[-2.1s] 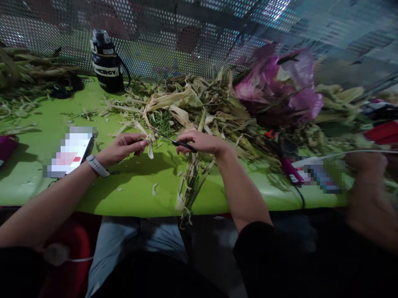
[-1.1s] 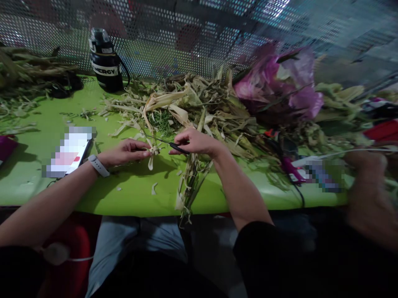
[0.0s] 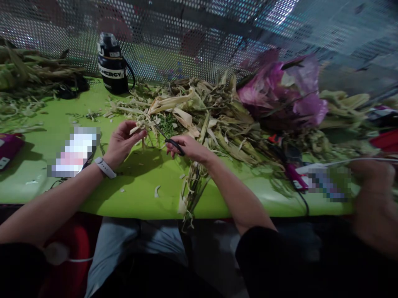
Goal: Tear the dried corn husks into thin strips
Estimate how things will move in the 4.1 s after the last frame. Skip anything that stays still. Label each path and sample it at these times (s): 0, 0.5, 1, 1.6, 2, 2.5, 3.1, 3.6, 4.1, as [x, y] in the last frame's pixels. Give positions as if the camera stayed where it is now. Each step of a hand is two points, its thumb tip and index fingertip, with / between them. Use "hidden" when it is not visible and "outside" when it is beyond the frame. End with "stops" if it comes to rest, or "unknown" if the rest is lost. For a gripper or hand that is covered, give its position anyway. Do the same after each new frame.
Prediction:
black-handled scissors: [167, 139] [175, 142] [185, 153] [176, 165] [175, 165] [175, 165] [169, 158] [171, 155] [165, 160]
small knotted corn husk piece: [141, 127] [140, 126] [150, 139] [154, 152] [153, 152] [153, 153] [146, 129] stops
left hand: [146, 135]/[138, 128] [143, 133]/[137, 126] [146, 139]/[146, 137] [153, 150]/[149, 154] [154, 150]/[150, 155] [154, 151]/[150, 155] [142, 133]/[141, 130] [137, 128]/[135, 126] [138, 127]/[136, 127]
right hand: [162, 148]/[168, 153] [172, 153]/[183, 154] [186, 165]/[191, 162] [179, 176]/[186, 170] [177, 177]/[185, 171] [179, 177]/[184, 172] [173, 168]/[177, 163] [170, 166]/[176, 160] [169, 166]/[170, 160]

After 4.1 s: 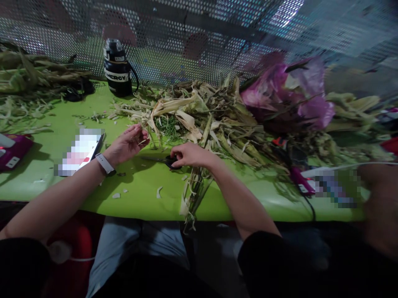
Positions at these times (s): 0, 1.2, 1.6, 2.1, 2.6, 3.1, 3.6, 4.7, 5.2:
black-handled scissors: [167, 161] [165, 163] [165, 163] [165, 159] [164, 160] [181, 143] [166, 141] [167, 141] [169, 136]
small knotted corn husk piece: [147, 132] [159, 143] [155, 145] [145, 138] [140, 133] [139, 130] [140, 132] [142, 133] [143, 129]
left hand: [142, 128]/[140, 129] [159, 148]/[160, 146] [160, 149]/[158, 138] [144, 130]/[148, 132] [136, 126]/[146, 125] [141, 129]/[141, 129] [143, 133]/[142, 129] [146, 136]/[145, 134] [142, 131]/[140, 126]
right hand: [171, 167]/[173, 161] [156, 149]/[162, 149] [156, 153]/[158, 152] [163, 156]/[166, 155] [175, 167]/[173, 162] [189, 162]/[182, 153] [168, 152]/[173, 146] [171, 148]/[173, 144] [172, 143]/[176, 138]

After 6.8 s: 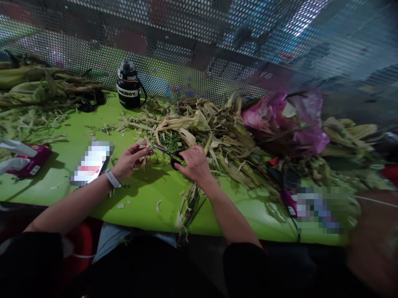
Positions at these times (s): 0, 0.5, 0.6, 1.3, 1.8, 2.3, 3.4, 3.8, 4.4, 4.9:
black-handled scissors: [170, 155] [169, 155] [169, 155] [169, 157] [168, 158] [165, 164] [163, 171] stops
small knotted corn husk piece: [149, 147] [148, 149] [148, 149] [149, 150] [150, 150] [145, 149] [149, 144] [151, 145] [154, 151] [168, 139]
left hand: [149, 151]/[148, 146] [151, 152]/[150, 147] [151, 152]/[150, 147] [151, 152]/[150, 148] [152, 153]/[151, 149] [148, 147]/[146, 144] [146, 146]/[145, 137] [148, 148]/[147, 140] [152, 156]/[152, 162] [154, 166]/[156, 171]
right hand: [174, 161]/[178, 157] [172, 162]/[177, 158] [173, 161]/[176, 158] [172, 163]/[176, 159] [171, 164]/[175, 158] [169, 169]/[171, 164] [149, 155]/[148, 148] [158, 148]/[159, 147] [153, 151]/[157, 153] [170, 133]/[173, 140]

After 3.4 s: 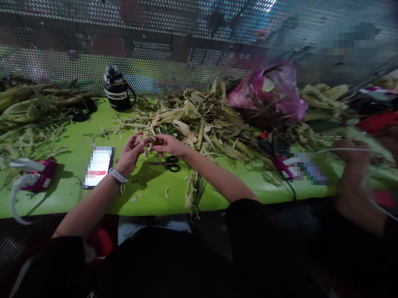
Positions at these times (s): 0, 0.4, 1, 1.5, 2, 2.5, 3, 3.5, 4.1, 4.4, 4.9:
small knotted corn husk piece: [149, 140] [151, 140] [154, 145] [165, 132] hidden hidden hidden hidden hidden hidden hidden
tan dried corn husk bundle: [167, 116] [167, 116] [167, 116] [167, 116] [167, 116] [167, 116] [167, 110] [175, 91] [155, 126] [153, 127] [152, 129]
left hand: [146, 142]/[143, 134] [148, 143]/[145, 137] [154, 150]/[154, 155] [157, 158]/[160, 162] [157, 172]/[162, 177] [159, 171]/[165, 174] [159, 169]/[165, 169] [159, 161]/[162, 161] [159, 158]/[161, 157] [158, 157]/[160, 157] [142, 140]/[137, 131]
right hand: [150, 149]/[148, 144] [158, 142]/[158, 142] [154, 145]/[157, 147] [165, 126]/[170, 133] [158, 108]/[155, 115] [159, 130]/[154, 128] [174, 112]/[173, 110] [181, 91]/[182, 95] [187, 113]/[184, 115] [159, 135]/[162, 130] [161, 128]/[160, 131]

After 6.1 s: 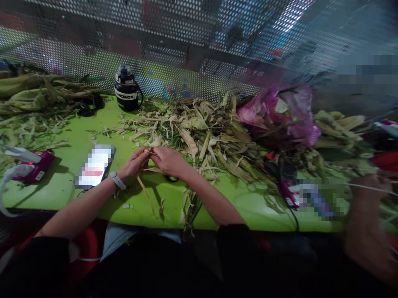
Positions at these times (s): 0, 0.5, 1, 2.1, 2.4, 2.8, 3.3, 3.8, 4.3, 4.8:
tan dried corn husk bundle: [148, 151] [133, 145] [148, 139] stops
broad pale corn husk leaf: hidden [167, 165] [176, 123] [159, 160] [160, 161] [158, 165] [152, 168] [150, 165] [154, 149] [169, 139]
left hand: [153, 152]/[150, 156] [128, 133]/[137, 143] [145, 141]/[139, 129] [166, 166]/[164, 174] [165, 170]/[164, 177] [161, 158]/[160, 160] [156, 160]/[150, 153] [151, 149]/[148, 147] [155, 152]/[153, 155] [140, 140]/[138, 143]
right hand: [149, 156]/[152, 156] [161, 147]/[159, 152] [189, 123]/[191, 119] [169, 130]/[174, 143] [174, 127]/[178, 144] [168, 131]/[173, 147] [158, 143]/[162, 151] [159, 147]/[163, 150] [162, 140]/[167, 142] [174, 130]/[175, 141]

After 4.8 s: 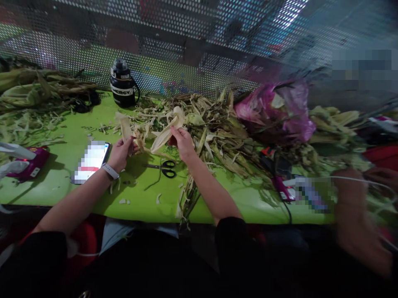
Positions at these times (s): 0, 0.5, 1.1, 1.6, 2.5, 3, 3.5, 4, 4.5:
broad pale corn husk leaf: [165, 135] [149, 144] [149, 144] [144, 135] [160, 106] hidden hidden hidden hidden
pale green corn husk clump: [190, 114] [190, 114] [190, 114] [193, 111] [215, 71] [172, 111] [162, 127] [158, 129] [159, 131]
left hand: [136, 136]/[134, 140] [152, 149]/[148, 148] [149, 146]/[147, 146] [144, 142]/[142, 143] [173, 114]/[169, 111] [172, 124]/[167, 124] [155, 134]/[152, 139] [152, 137]/[154, 138] unknown
right hand: [170, 126]/[171, 137] [145, 147]/[152, 154] [151, 144]/[154, 147] [199, 113]/[198, 112] [238, 87]/[232, 88] [170, 138]/[169, 128] [185, 133]/[185, 125] [165, 144]/[164, 148] [167, 132]/[171, 111]

